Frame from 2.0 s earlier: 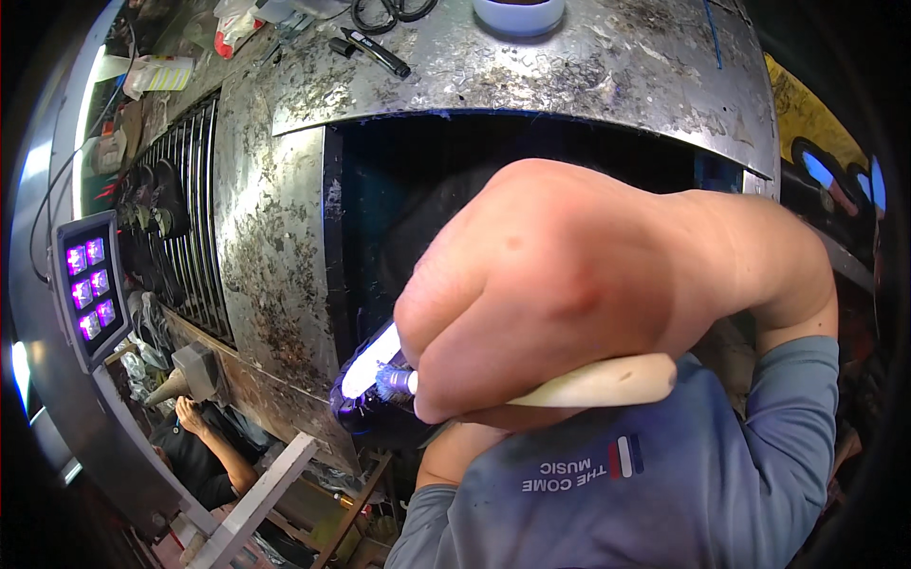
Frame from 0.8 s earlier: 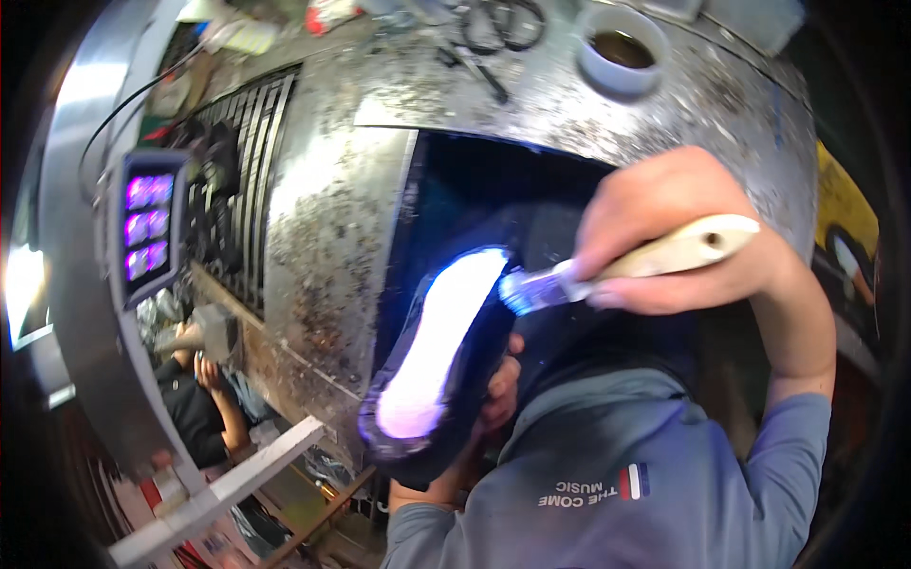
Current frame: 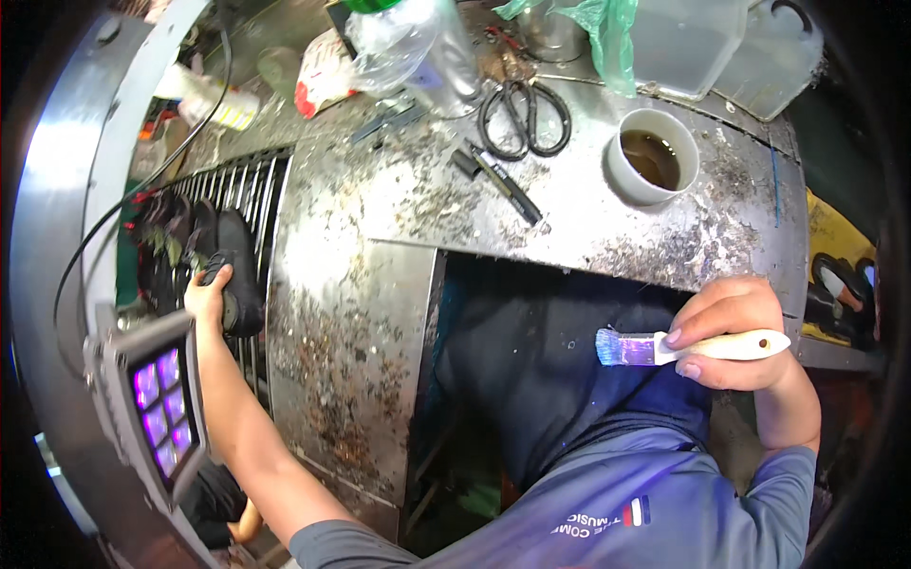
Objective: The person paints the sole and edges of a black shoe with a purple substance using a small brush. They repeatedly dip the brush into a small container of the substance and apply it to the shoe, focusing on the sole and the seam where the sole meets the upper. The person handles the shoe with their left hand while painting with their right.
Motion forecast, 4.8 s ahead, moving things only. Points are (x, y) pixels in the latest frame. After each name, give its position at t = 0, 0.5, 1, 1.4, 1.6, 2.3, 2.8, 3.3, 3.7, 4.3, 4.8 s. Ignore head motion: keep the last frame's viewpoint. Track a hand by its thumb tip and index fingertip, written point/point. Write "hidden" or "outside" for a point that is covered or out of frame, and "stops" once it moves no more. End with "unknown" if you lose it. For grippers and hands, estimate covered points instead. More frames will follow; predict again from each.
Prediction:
small wooden-handled brush: (690, 347) (723, 335) (849, 257) (828, 249) (862, 246) (785, 410) (709, 154) (689, 128) (701, 157) (658, 459) (617, 483)
black lace-up shoe: (235, 270) (236, 225) (234, 249) stops
black lace-up shoe with blue line: hidden (851, 295) (851, 295) (842, 288) (865, 282) (670, 508) (530, 473) (505, 471) (529, 518) (513, 506) (511, 511)
left hand: (229, 268)/(204, 273) (237, 244)/(215, 246) (320, 379)/(289, 367) (359, 410)/(332, 390) (368, 415)/(341, 392) (654, 512)/(674, 390) (517, 511)/(541, 435) (518, 515)/(510, 438) (545, 498)/(509, 504) (508, 537)/(533, 541) (507, 543)/(529, 544)
right hand: (682, 370)/(678, 342) (708, 354)/(707, 325) (843, 258)/(847, 245) (820, 270)/(825, 248) (851, 255)/(863, 242) (719, 531)/(778, 409) (697, 173)/(698, 156) (675, 133)/(673, 115) (689, 170)/(687, 149) (634, 490)/(623, 468) (588, 509)/(588, 495)

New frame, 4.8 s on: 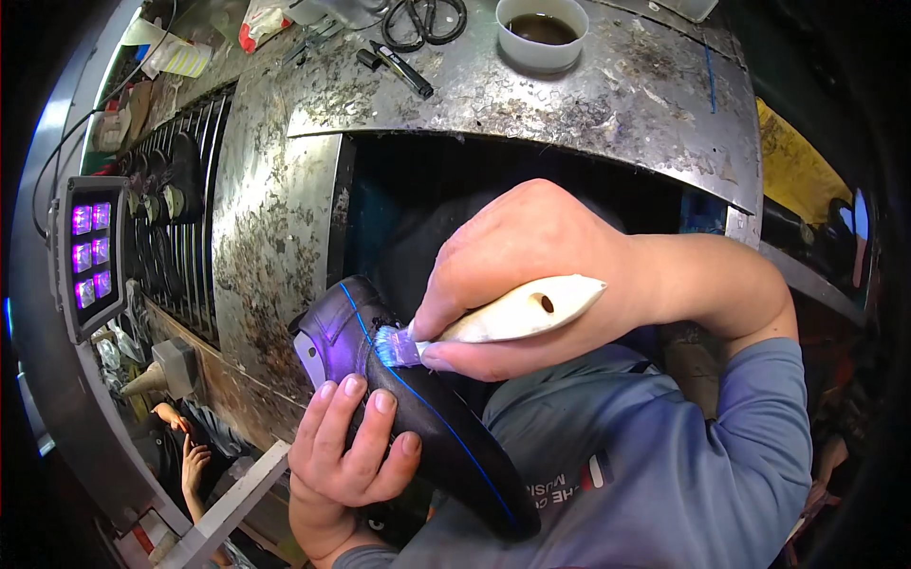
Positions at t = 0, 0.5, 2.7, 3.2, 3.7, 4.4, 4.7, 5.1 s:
small wooden-handled brush: (484, 323) (525, 331) (545, 353) (535, 351) (545, 366) outside outside (526, 312)
black lace-up shoe with blue line: (413, 403) (403, 398) (413, 355) (426, 358) stops
left hand: (400, 434)/(412, 427) (390, 422)/(399, 415) (457, 429)/(410, 353) (425, 404)/(418, 353) (409, 379)/(427, 337) (375, 373)/(404, 340) (375, 370)/(404, 336) (394, 371)/(416, 331)
right hand: (447, 356)/(445, 335) (494, 382)/(482, 369) (489, 360)/(471, 342) (490, 360)/(476, 343) (504, 386)/(505, 371) outside outside (484, 331)/(465, 318)

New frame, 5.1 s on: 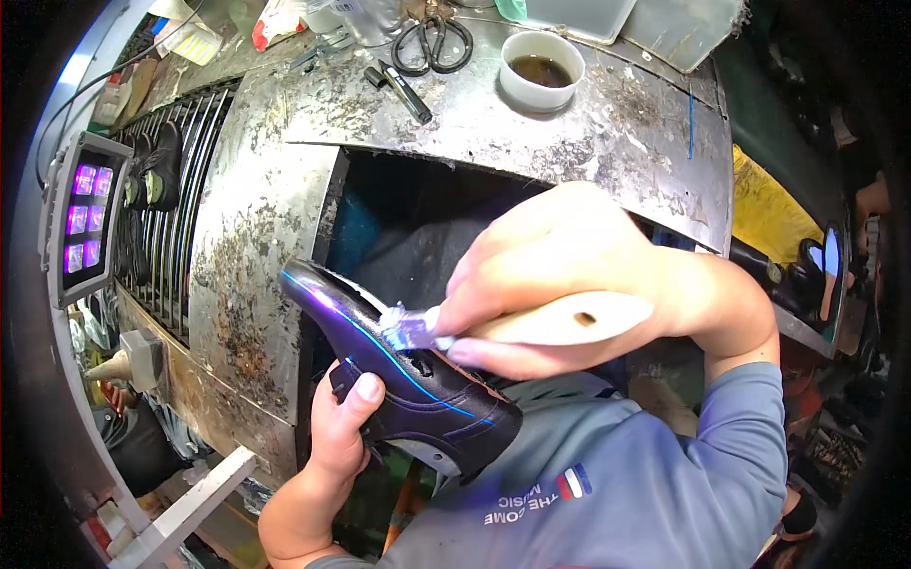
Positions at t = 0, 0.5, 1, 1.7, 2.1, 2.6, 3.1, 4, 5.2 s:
small wooden-handled brush: (510, 324) (501, 380) (531, 400) (587, 416) (608, 398) (554, 63) (572, 54) (490, 366) (506, 329)
black lace-up shoe with blue line: (403, 373) (381, 366) (402, 359) (424, 349) (423, 359) (421, 351) (407, 345) (372, 371) (402, 370)
left hand: (374, 378)/(394, 344) (370, 374)/(386, 342) (347, 364)/(365, 336) (331, 338)/(381, 305) (368, 330)/(415, 308) (400, 345)/(462, 328) (420, 342)/(463, 317) (421, 339)/(445, 332) (441, 348)/(444, 365)
right hand: (470, 340)/(456, 326) (470, 387)/(454, 371) (507, 398)/(510, 383) (586, 430)/(576, 396) (563, 399)/(551, 368) (550, 70)/(551, 60) (557, 59)/(554, 44) (473, 378)/(505, 335) (481, 365)/(463, 347)

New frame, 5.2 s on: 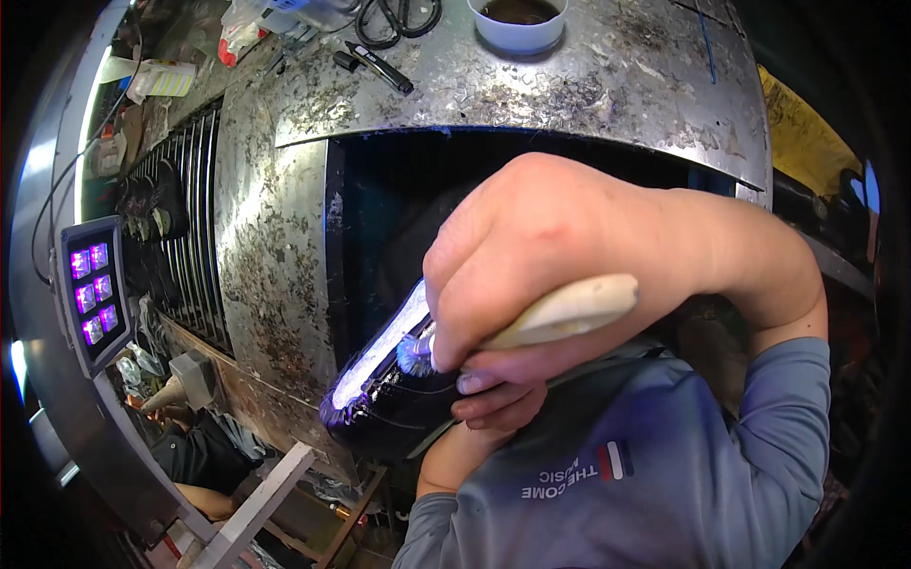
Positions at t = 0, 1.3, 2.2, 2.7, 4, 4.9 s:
small wooden-handled brush: (505, 327) (564, 154) (807, 174) (870, 200) outside (584, 11)
black lace-up shoe with blue line: (396, 384) (188, 207) (171, 201) stops
black ankle boot: hidden hidden (775, 195) (829, 157) (439, 360) (388, 412)
left hand: (460, 336)/(461, 357) (186, 212)/(166, 222) (216, 277)/(192, 281) (407, 320)/(384, 285) (410, 413)/(424, 331) (361, 413)/(351, 402)
right hand: (481, 371)/(456, 355) (561, 184)/(541, 149) (799, 203)/(802, 171) (849, 218)/(867, 189) outside (562, 26)/outside

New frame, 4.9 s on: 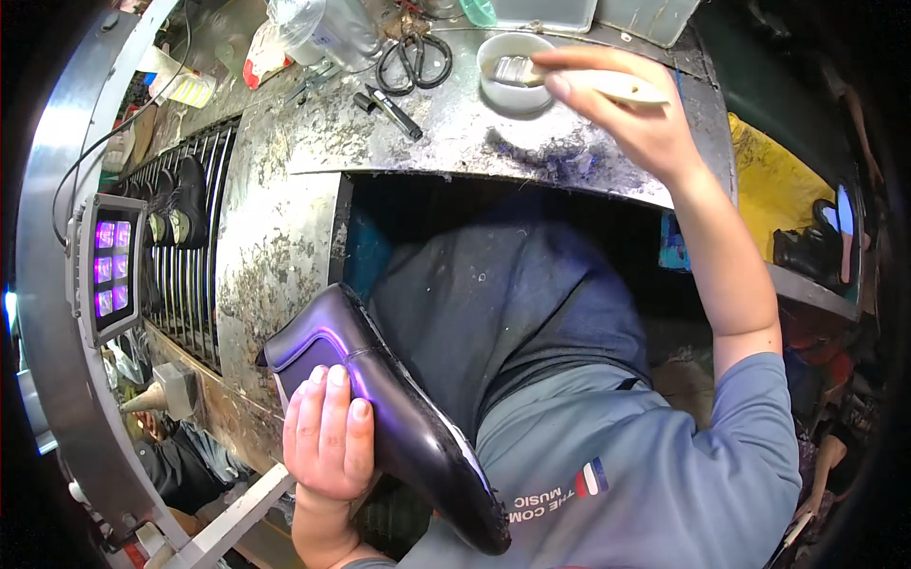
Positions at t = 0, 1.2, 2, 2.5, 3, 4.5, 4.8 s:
small wooden-handled brush: (576, 80) (531, 341) (569, 378) (555, 379) (509, 331) (534, 62) (562, 25)
black ankle boot: (387, 413) (382, 398) (388, 382) (386, 376) (392, 378) (394, 388) (386, 392)
left hand: (359, 414)/(355, 398) (344, 384)/(337, 367) (365, 372)/(322, 330) (435, 419)/(409, 369) (445, 463)/(437, 377) (365, 414)/(372, 358) (352, 412)/(368, 355)
right hand: (558, 92)/(543, 64) (505, 373)/(489, 356) (540, 415)/(516, 392) (518, 405)/(490, 384) (467, 352)/(448, 340) (531, 71)/(530, 57) (536, 31)/(540, 16)

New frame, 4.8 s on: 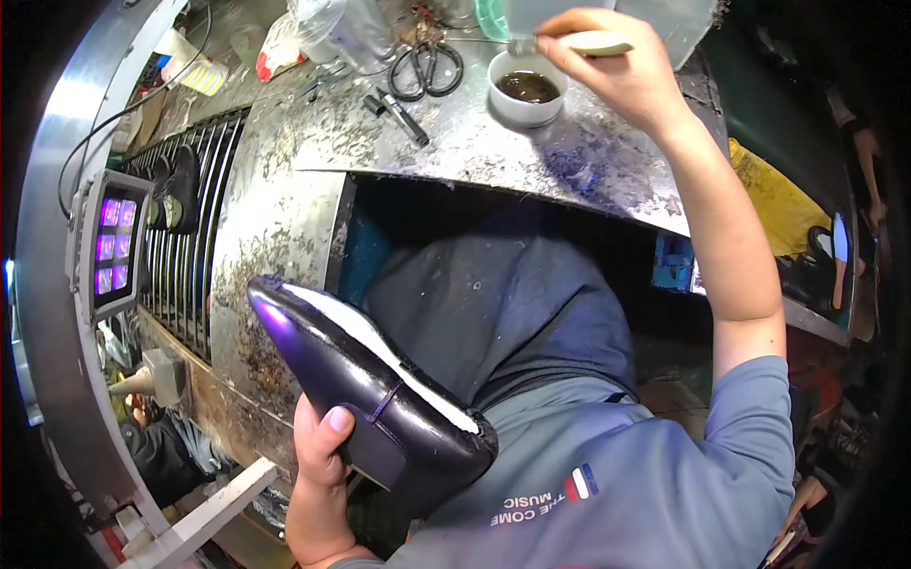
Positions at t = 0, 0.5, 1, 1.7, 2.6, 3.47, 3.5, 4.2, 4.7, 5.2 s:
small wooden-handled brush: (567, 44) (501, 311) (515, 374) (564, 416) (456, 369) (534, 241) (539, 237) (608, 212) (590, 193) (790, 211)
black ankle boot: (376, 395) (385, 390) (382, 389) (417, 405) (389, 457) (364, 399) (356, 402) (189, 224) (188, 184) (193, 180)
left hand: (341, 413)/(359, 359) (352, 418)/(367, 356) (343, 408)/(366, 358) (356, 377)/(406, 342) (420, 359)/(460, 335) (324, 411)/(366, 369) (302, 418)/(343, 371) (186, 224)/(168, 214) (187, 204)/(159, 190) (216, 253)/(183, 243)
right hand: (540, 49)/(546, 34) (475, 345)/(461, 321) (480, 404)/(472, 393) (497, 432)/(491, 426) (463, 435)/(452, 410) (529, 291)/(503, 264) (538, 281)/(509, 252) (624, 233)/(604, 209) (596, 212)/(582, 189) (774, 205)/(774, 190)

